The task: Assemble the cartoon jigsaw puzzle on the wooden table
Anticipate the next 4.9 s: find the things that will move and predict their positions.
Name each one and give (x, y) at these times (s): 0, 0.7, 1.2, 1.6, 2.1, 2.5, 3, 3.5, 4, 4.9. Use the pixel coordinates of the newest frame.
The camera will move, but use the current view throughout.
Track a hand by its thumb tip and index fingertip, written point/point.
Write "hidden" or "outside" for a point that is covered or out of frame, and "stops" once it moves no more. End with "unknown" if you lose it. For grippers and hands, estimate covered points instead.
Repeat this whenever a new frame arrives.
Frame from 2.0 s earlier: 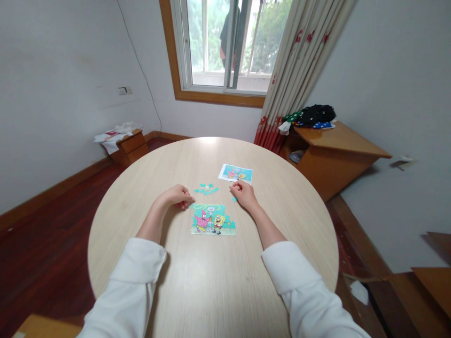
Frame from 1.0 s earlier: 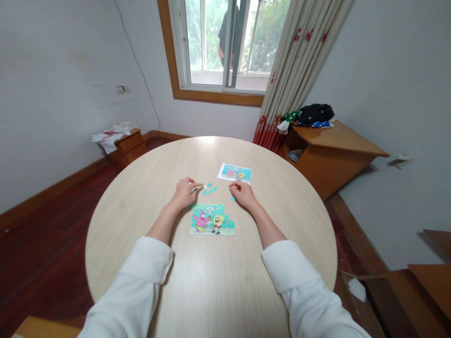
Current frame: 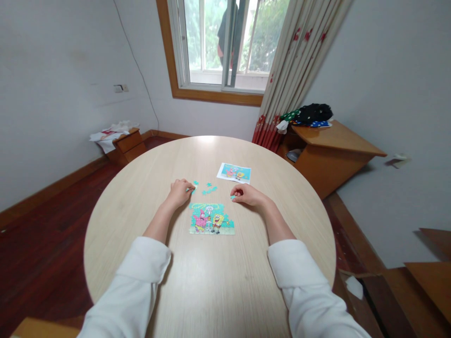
pale green corner puzzle piece: (192, 190) (194, 189) (192, 191) (191, 192) (193, 193) (191, 191) (186, 208) (183, 232) (187, 230) (187, 231)
left hand: (192, 189)/(194, 189) (192, 191)/(192, 192) (189, 190)/(194, 191) (189, 193)/(192, 192) (191, 192)/(191, 193) (192, 191)/(194, 191) (188, 207)/(182, 205) (188, 232)/(178, 226) (192, 229)/(181, 224) (190, 232)/(184, 227)

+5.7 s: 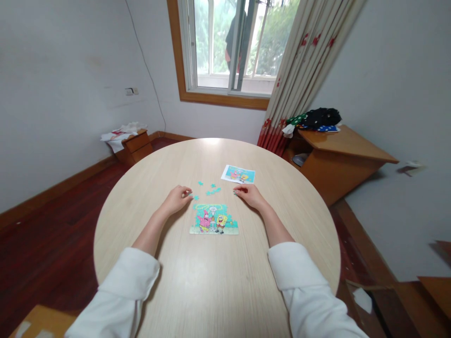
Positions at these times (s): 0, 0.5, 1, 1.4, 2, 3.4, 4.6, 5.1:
turquoise puzzle piece: (235, 192) hidden hidden hidden hidden (214, 200) (230, 210) (230, 210)
left hand: (192, 196)/(192, 193) (195, 199)/(197, 194) (194, 199)/(195, 197) (193, 200)/(195, 199) (196, 199)/(196, 200) (214, 202)/(208, 202) (214, 215)/(220, 212) (214, 216)/(220, 212)
right hand: (235, 192)/(233, 191) (235, 192)/(234, 191) (235, 192)/(235, 192) (235, 192)/(235, 192) (235, 192)/(235, 192) (215, 202)/(211, 198) (232, 212)/(229, 209) (232, 212)/(230, 209)

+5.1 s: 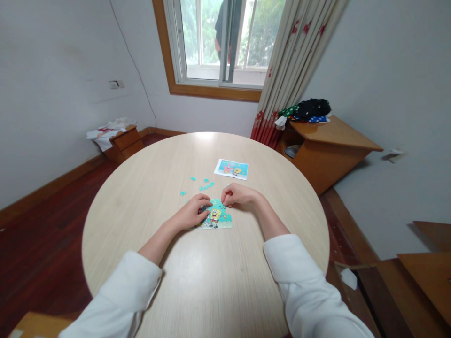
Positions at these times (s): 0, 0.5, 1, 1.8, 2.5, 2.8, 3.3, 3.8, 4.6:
small turquoise puzzle piece: (202, 189) (202, 189) (202, 189) (202, 189) (202, 189) (202, 189) (202, 189) (207, 191) (215, 188)
left hand: (208, 211)/(213, 207) (208, 211)/(214, 207) (208, 210)/(214, 207) (208, 210)/(214, 207) (207, 210)/(213, 207) (205, 205)/(210, 204) (176, 190)/(181, 189) (179, 192)/(183, 190) (182, 195)/(184, 193)
right hand: (225, 206)/(223, 203) (225, 206)/(223, 204) (225, 207)/(224, 205) (226, 207)/(226, 205) (220, 207)/(226, 205) (214, 196)/(223, 199) (211, 190)/(205, 190) (211, 192)/(203, 193) (216, 192)/(212, 190)

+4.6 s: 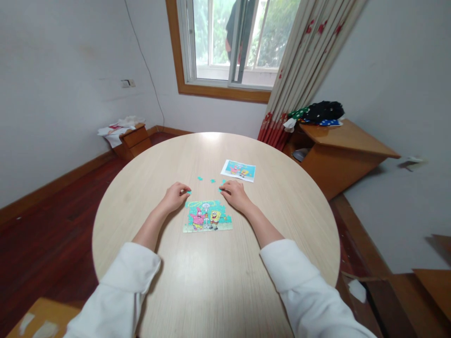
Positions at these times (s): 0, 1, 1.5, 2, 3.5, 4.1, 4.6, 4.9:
turquoise patterned puzzle piece: (189, 192) (190, 193) (190, 193) (193, 189) (185, 209) (187, 205) (202, 201) (205, 203)
left hand: (189, 194)/(191, 192) (188, 194)/(189, 193) (190, 194)/(189, 193) (193, 189)/(194, 187) (184, 212)/(187, 209) (188, 207)/(190, 207) (207, 206)/(207, 202) (207, 206)/(207, 205)

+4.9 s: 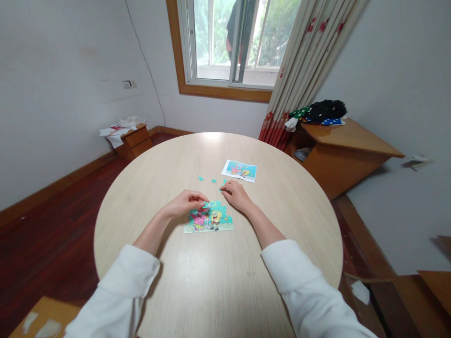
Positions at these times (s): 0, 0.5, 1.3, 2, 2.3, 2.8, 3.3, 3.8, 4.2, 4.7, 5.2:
turquoise patterned puzzle piece: (206, 204) (205, 205) (188, 195) (187, 195) (187, 196) (188, 196) (186, 193) (186, 206) (184, 210) stops
left hand: (208, 207)/(207, 205) (208, 211)/(203, 209) (190, 199)/(190, 196) (189, 198)/(189, 193) (189, 200)/(191, 193) (189, 199)/(190, 194) (188, 196)/(186, 194) (188, 209)/(183, 206) (188, 213)/(182, 209) stops

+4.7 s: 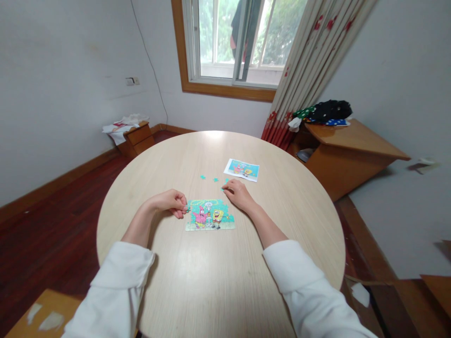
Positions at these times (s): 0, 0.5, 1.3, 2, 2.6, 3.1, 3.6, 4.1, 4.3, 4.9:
turquoise patterned puzzle piece: (187, 208) (187, 208) (188, 207) (187, 200) (182, 187) (189, 186) (195, 186) (204, 191) (206, 193) (207, 196)
small turquoise puzzle piece: hidden hidden hidden hidden (223, 189) (224, 190) (221, 186) (211, 191) (209, 193) (210, 196)
left hand: (190, 212)/(185, 209) (191, 211)/(186, 209) (191, 210)/(186, 208) (188, 202)/(188, 200) (184, 187)/(184, 183) (191, 187)/(187, 185) (198, 188)/(193, 187) (206, 193)/(206, 191) (209, 196)/(210, 193) (210, 200)/(214, 197)
right hand: (225, 190)/(222, 191) (225, 191)/(221, 191) (225, 190)/(221, 191) (225, 190)/(222, 191) (226, 189)/(223, 187) (223, 193)/(223, 190) (220, 188)/(219, 185) (210, 190)/(208, 187) (208, 193)/(207, 191) (208, 196)/(207, 191)

